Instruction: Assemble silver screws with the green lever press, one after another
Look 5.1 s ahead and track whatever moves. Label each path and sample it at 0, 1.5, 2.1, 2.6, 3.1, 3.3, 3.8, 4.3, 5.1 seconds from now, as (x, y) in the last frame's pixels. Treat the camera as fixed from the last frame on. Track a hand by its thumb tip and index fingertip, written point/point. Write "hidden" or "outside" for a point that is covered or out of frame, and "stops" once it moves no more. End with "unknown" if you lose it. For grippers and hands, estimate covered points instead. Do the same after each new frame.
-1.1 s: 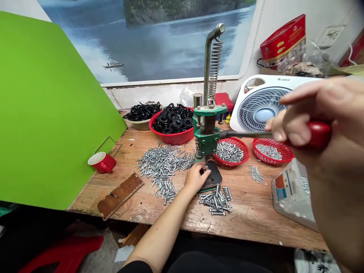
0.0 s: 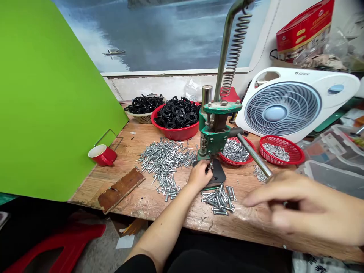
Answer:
press lever with red knob: (262, 165) (243, 169) (236, 159) (238, 163) (238, 162) (237, 162) (234, 160) (232, 158) (230, 156)
right hand: (286, 199)/(263, 184) (225, 207)/(224, 206) (223, 180)/(222, 170) (225, 165)/(226, 162) (227, 168)/(225, 165) (225, 165)/(225, 164) (224, 165)/(222, 164) (224, 164)/(221, 164) (222, 160)/(220, 158)

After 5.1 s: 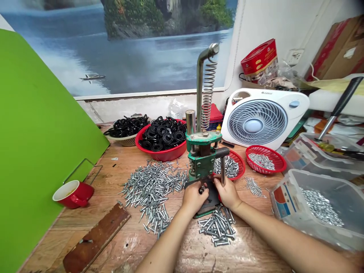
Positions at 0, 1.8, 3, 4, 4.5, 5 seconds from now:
press lever with red knob: (223, 174) hidden (227, 105) stops
silver screw with sleeve: (202, 188) hidden (214, 203) hidden hidden hidden
small silver screw part: hidden hidden hidden (221, 169) (204, 190) (207, 184)
left hand: (207, 191)/(207, 187) (203, 199)/(206, 186) (206, 201)/(206, 183) (203, 198)/(207, 184) (205, 198)/(207, 185) (204, 195)/(207, 185)

